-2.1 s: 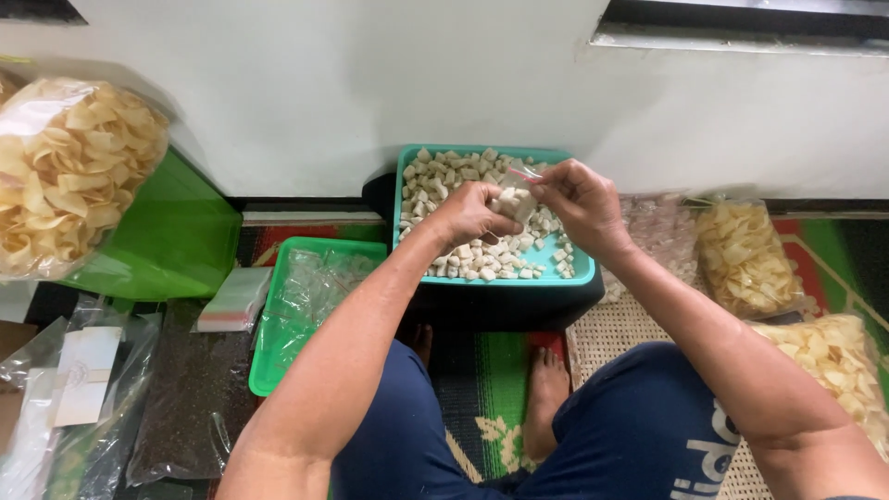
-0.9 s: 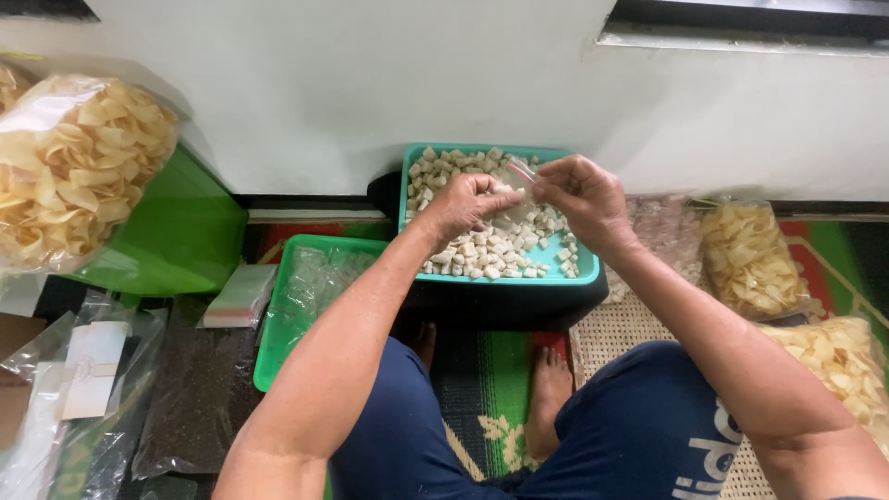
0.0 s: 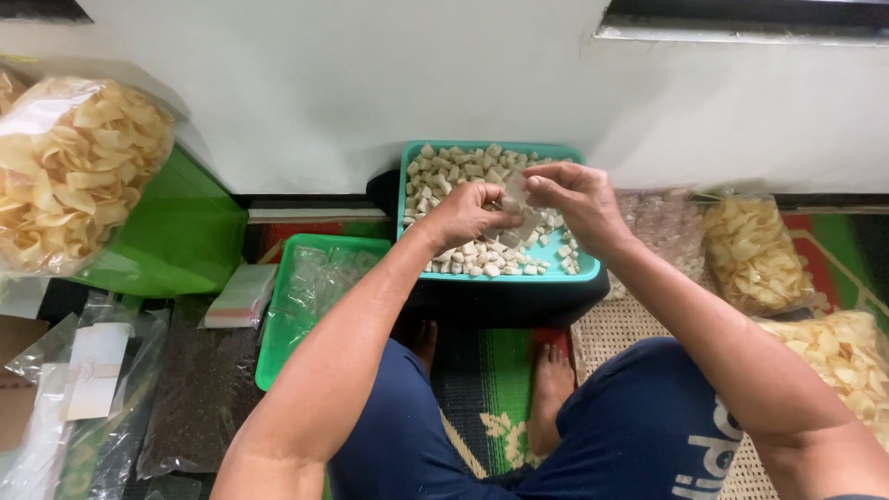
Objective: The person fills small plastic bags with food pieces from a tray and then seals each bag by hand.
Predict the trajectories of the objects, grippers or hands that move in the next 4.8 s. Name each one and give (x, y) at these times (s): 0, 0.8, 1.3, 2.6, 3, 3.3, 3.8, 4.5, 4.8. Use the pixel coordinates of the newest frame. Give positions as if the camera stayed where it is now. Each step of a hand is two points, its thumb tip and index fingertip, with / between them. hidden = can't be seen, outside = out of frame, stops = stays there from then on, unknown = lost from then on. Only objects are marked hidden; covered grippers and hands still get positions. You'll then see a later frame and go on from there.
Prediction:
small clear zip bag of food pieces: (517, 211) (503, 209) (520, 228) (612, 297) hidden hidden hidden hidden hidden
left hand: (527, 225)/(520, 214) (516, 166)/(514, 170) (533, 192)/(533, 192) (492, 206)/(485, 178) (498, 206)/(489, 173) (497, 202)/(488, 169) (448, 163)/(438, 135) (373, 365)/(378, 367) (345, 350)/(322, 332)
right hand: (529, 179)/(525, 169) (526, 188)/(523, 171) (535, 209)/(536, 196) (613, 298)/(609, 305) (594, 308)/(610, 304) (586, 304)/(594, 307) (631, 295)/(635, 294) (524, 242)/(523, 230) (537, 265)/(532, 255)

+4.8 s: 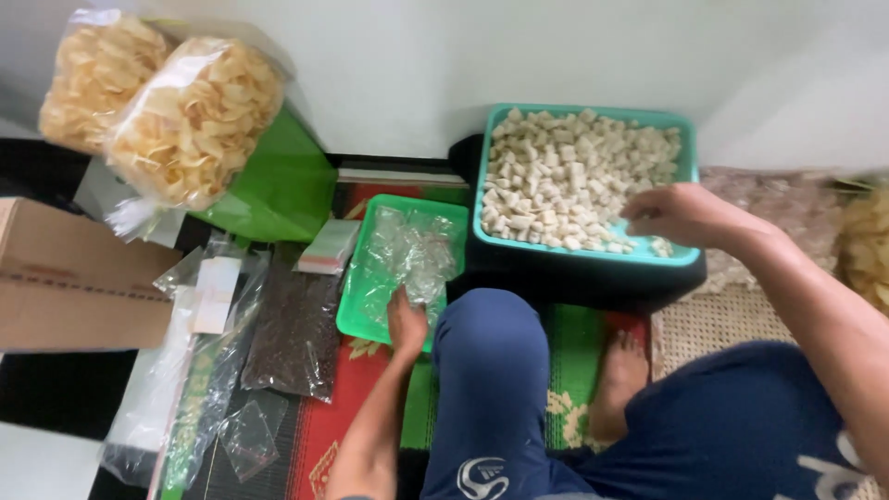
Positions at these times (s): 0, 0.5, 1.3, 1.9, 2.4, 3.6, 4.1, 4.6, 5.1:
small clear zip bag: hidden hidden hidden hidden hidden hidden (400, 272) (462, 202) (530, 194)
left hand: (421, 302)/(402, 283) (412, 310)/(390, 286) (400, 309)/(403, 305) (405, 305)/(403, 284) (391, 305)/(381, 283) (392, 250)/(395, 247) (393, 263)/(393, 263) (454, 217)/(454, 214) (533, 176)/(511, 144)
right hand: (633, 231)/(628, 221) (628, 229)/(625, 215) (641, 228)/(633, 210) (635, 227)/(631, 210) (627, 225)/(624, 209) (625, 227)/(623, 216) (625, 228)/(618, 214) (506, 223)/(500, 199) (556, 184)/(550, 182)

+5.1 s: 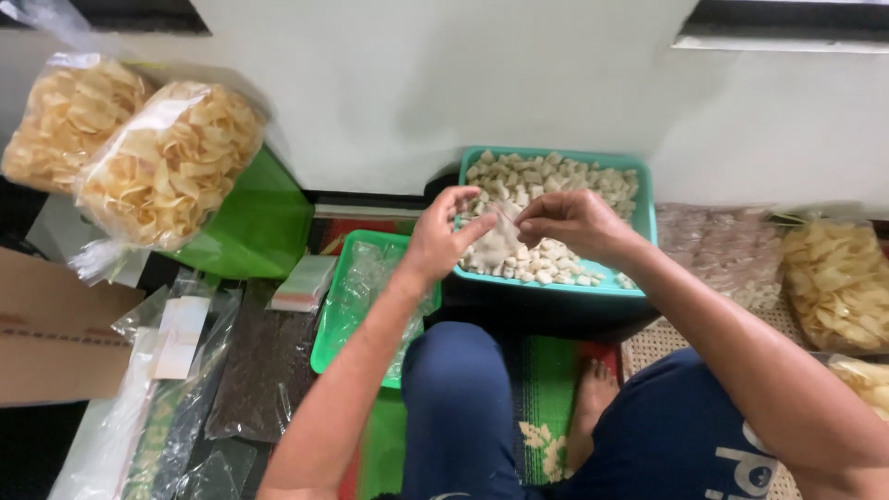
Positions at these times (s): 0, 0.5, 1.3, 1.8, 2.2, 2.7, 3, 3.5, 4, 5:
small clear zip bag: (497, 236) (571, 228) (584, 250) (589, 262) (588, 259) (594, 254) (599, 247) (592, 236) (583, 231) (577, 237)
left hand: (500, 220)/(478, 189) (594, 209)/(580, 201) (593, 238)/(595, 233) (599, 249)/(623, 192) (601, 245)/(625, 203) (583, 241)/(594, 229) (580, 242)/(584, 233) (591, 218)/(570, 231) (577, 212)/(561, 216) (561, 225)/(561, 233)
right hand: (521, 228)/(515, 226) (603, 200)/(594, 200) (607, 218)/(602, 221) (614, 223)/(605, 232) (614, 244)/(605, 234) (599, 237)/(605, 218) (600, 231)/(605, 212) (593, 229)/(599, 214) (592, 223)/(593, 216) (590, 242)/(582, 240)

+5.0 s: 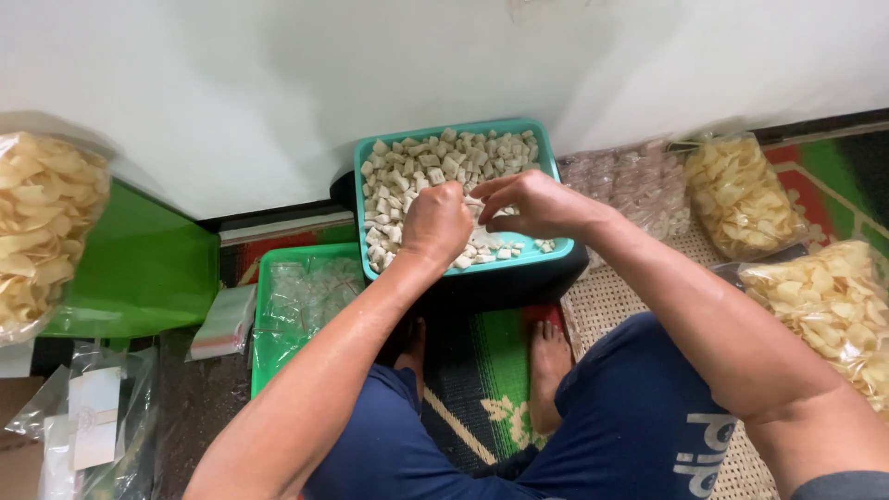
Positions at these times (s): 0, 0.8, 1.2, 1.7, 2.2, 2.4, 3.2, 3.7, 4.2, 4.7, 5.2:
small clear zip bag: (478, 219) (478, 188) (470, 196) (483, 203) (491, 210) (489, 207) (494, 206) (482, 195) (481, 195) (496, 200) (497, 203)
handful of pale food cubes: hidden hidden hidden (499, 178) (484, 188) (483, 185) hidden hidden hidden hidden hidden
handful of pale food cubes: hidden hidden hidden hidden hidden hidden hidden hidden (509, 233) (509, 169) (502, 174)
left hand: (462, 209)/(465, 217) (441, 188)/(449, 191) (443, 189)/(447, 195) (457, 188)/(461, 196) (469, 187)/(471, 193) (462, 185)/(467, 193) (470, 185)/(478, 191) (455, 181)/(465, 185) (456, 182)/(467, 185) (474, 186)/(482, 190) (475, 184)/(482, 189)
right hand: (488, 224)/(481, 223) (500, 255)/(497, 228) (514, 248)/(512, 236) (499, 191)/(500, 174) (496, 194)/(487, 189) (496, 187)/(489, 181) (479, 190)/(477, 187) (501, 248)/(508, 222) (509, 248)/(505, 234) (499, 186)/(496, 159) (501, 180)/(495, 167)

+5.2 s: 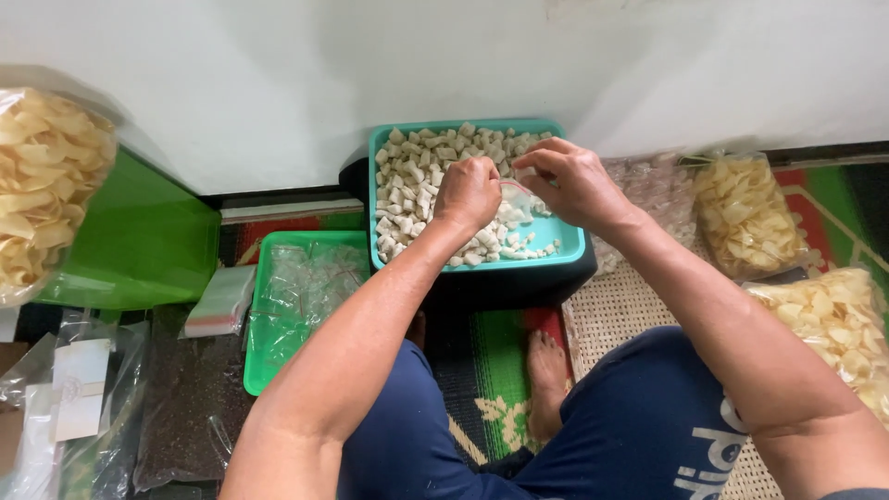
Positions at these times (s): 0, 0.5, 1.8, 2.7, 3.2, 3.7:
handful of pale food cubes: (524, 174) (513, 189) hidden hidden hidden hidden
handful of pale food cubes: hidden hidden (513, 232) (546, 175) (521, 178) (513, 182)
left hand: (492, 182)/(499, 187) (492, 181)/(503, 189) (489, 178)/(497, 181) (494, 199)/(504, 208) (503, 191)/(511, 195) (494, 186)/(509, 187)
right hand: (522, 180)/(517, 166) (516, 195)/(519, 194) (503, 253)/(503, 230) (544, 162)/(535, 156) (522, 183)/(511, 173) (521, 187)/(517, 175)

